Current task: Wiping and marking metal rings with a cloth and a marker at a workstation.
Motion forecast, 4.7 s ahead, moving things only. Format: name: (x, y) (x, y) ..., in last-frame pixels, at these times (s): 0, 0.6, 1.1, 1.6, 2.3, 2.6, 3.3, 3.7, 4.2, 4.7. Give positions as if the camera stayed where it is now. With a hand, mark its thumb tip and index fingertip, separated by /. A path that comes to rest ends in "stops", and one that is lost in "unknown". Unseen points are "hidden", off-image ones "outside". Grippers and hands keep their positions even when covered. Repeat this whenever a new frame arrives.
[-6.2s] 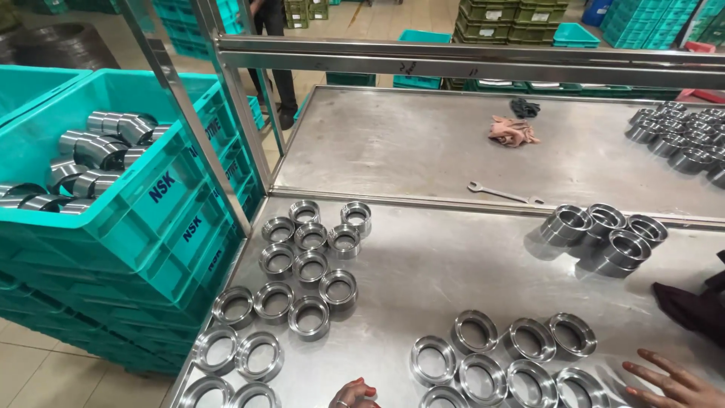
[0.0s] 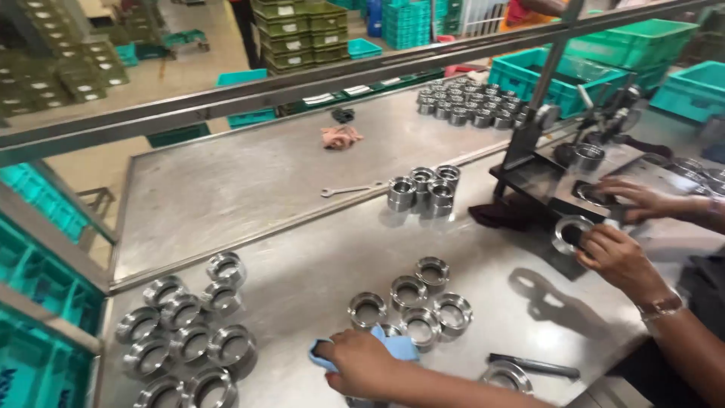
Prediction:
blue cloth: (374, 347) (387, 352) (396, 343) (438, 312) (361, 389) (337, 385) outside outside outside (369, 376)
right hand: (334, 385)/(322, 361) (331, 380)/(344, 362) (351, 360)/(356, 339) (388, 321)/(395, 306) (342, 393)/(338, 341) outside/(317, 379) outside outside (390, 391)/outside outside/(352, 365)

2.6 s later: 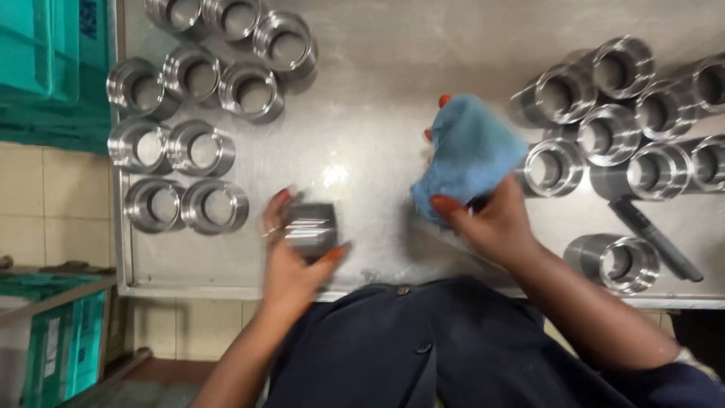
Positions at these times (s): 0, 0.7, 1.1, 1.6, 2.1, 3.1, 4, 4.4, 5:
blue cloth: (467, 153) (445, 179) (494, 238) (447, 266) (505, 161) (499, 168) (478, 205) (480, 191) (483, 198)
shiny steel ring: (310, 227) (405, 208) (388, 225) (447, 229) (451, 183) hidden (517, 123) stops
shiny steel ring: (250, 92) (250, 92) (250, 92) (250, 92) (250, 92) (340, 175) (418, 291) (428, 280) (435, 253)
left hand: (349, 246)/(326, 215) (428, 262)/(426, 218) (338, 237)/(387, 169) (478, 272)/(462, 209) (455, 213)/(445, 199) (364, 186)/(328, 152) (395, 259)/(423, 176) (420, 262)/(435, 174) (393, 225)/(431, 213)
right hand: (432, 208)/(438, 132) (428, 207)/(431, 182) (441, 248)/(456, 219) (510, 186)/(424, 204) (466, 223)/(485, 135) (479, 212)/(478, 154) (451, 223)/(449, 190) (451, 285)/(446, 194) (461, 279)/(457, 173)

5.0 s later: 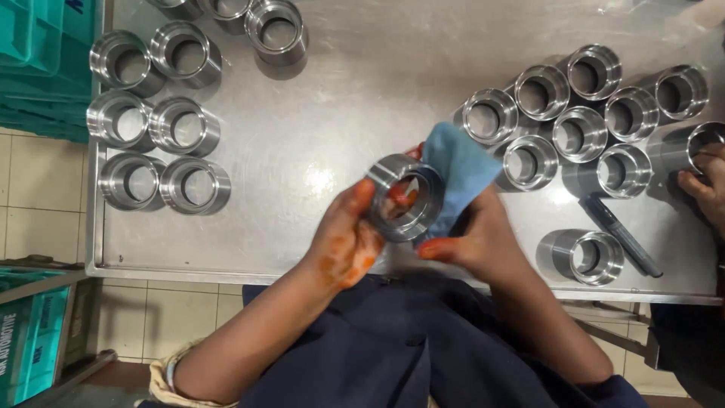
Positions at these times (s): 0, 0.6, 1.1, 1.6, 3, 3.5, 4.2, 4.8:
blue cloth: (457, 172) (550, 188) (569, 217) (610, 183) outside outside (318, 39) (393, 155)
shiny steel ring: (488, 117) (488, 117) (488, 117) (533, 87) (547, 90) stops
shiny steel ring: (403, 198) (415, 179) (475, 157) (501, 142) (521, 137) stops
shiny steel ring: (275, 31) (275, 31) (275, 31) (275, 31) (275, 31) (284, 57) (323, 141) (325, 135)
shiny steel ring: outside outside outside outside outside outside (207, 5) (207, 5)
shiny steel ring: outside outside outside outside hidden hidden (278, 53) (293, 45)
shiny steel ring: outside outside outside outside outside (171, 11) (208, 66) (208, 66)
shiny steel ring: outside outside outside outside outside outside (337, 18) (345, 12)
shiny steel ring: outside outside outside outside outside outside (323, 35) (342, 75)
shiny steel ring: (225, 7) (225, 7) (225, 7) (225, 7) (248, 3) (248, 44) (271, 114) (268, 124)
shiny steel ring: (185, 53) (185, 53) (185, 53) (185, 53) (185, 53) (185, 53) (210, 92) (231, 124)
shiny steel ring: (123, 62) (123, 62) (123, 62) (123, 62) (123, 62) (123, 62) (123, 62) (162, 63)
shiny steel ring: (121, 119) (121, 119) (121, 119) (121, 119) (125, 101) (114, 113) (146, 148) (146, 148)
shiny steel ring: (183, 126) (183, 126) (183, 126) (183, 126) (179, 107) (170, 123) (217, 184) (217, 184)
shiny steel ring: (131, 181) (131, 181) (131, 181) (131, 181) (133, 166) (131, 175) (160, 206) (160, 206)
shiny steel ring: (195, 186) (195, 186) (195, 186) (195, 186) (200, 161) (202, 180) (247, 235) (247, 235)
left hand: (368, 195)/(407, 189) (373, 173)/(407, 153) (467, 208)/(490, 107) (481, 189)/(493, 113) (235, 144)/(183, 110) (240, 148)/(215, 123) (242, 94)/(195, 54) (253, 42)/outside
right hand: (430, 247)/(434, 151) (528, 200)/(537, 148) (506, 231)/(574, 190) (667, 182)/(649, 171) outside (214, 22)/outside (258, 69)/(285, 12) (372, 176)/(385, 140)

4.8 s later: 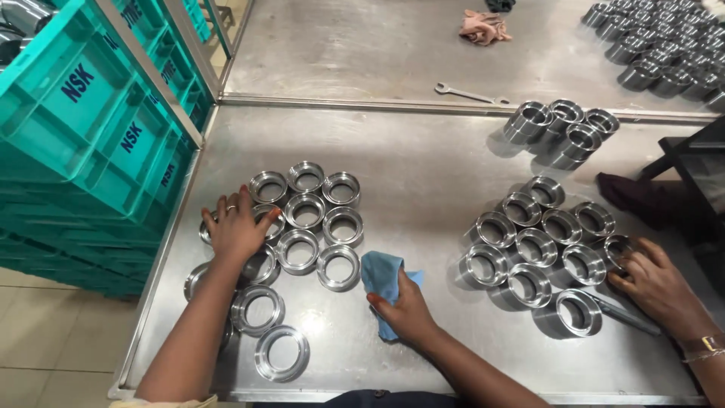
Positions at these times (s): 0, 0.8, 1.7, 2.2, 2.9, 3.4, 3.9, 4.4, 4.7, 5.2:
blue cloth: (385, 281) (386, 281) (388, 303) (424, 312) (475, 368) (420, 353) (429, 348) (454, 327) (433, 374) (493, 309)
shiny steel ring: (339, 266) (339, 266) (339, 266) (339, 266) (328, 285) (412, 347) (397, 350) (419, 339) (444, 347) (442, 308)
shiny steel ring: (306, 177) (300, 177) (290, 201) stops
shiny steel ring: (305, 211) (296, 215) (296, 234) stops
shiny steel ring: (341, 188) (336, 188) (327, 215) stops
shiny steel ring: (342, 226) (337, 225) (328, 247) stops
shiny steel ring: (261, 265) (242, 267) stops
left hand: (277, 211)/(242, 187) (333, 212)/(329, 190) (353, 295)/(354, 280) (407, 297)/(417, 305) (357, 302)/(324, 278) (436, 397)/(421, 328) (415, 389)/(417, 338) (389, 357)/(414, 305) (456, 400)/(454, 339) (434, 336)/(435, 323)
right hand: (370, 299)/(377, 270) (372, 297)/(375, 277) (402, 352)/(406, 310) (476, 296)/(466, 236) (519, 377)/(456, 345) (397, 375)/(413, 365) (410, 353)/(408, 341) (414, 397)/(435, 318) (497, 324)/(429, 322) (458, 328)/(484, 291)

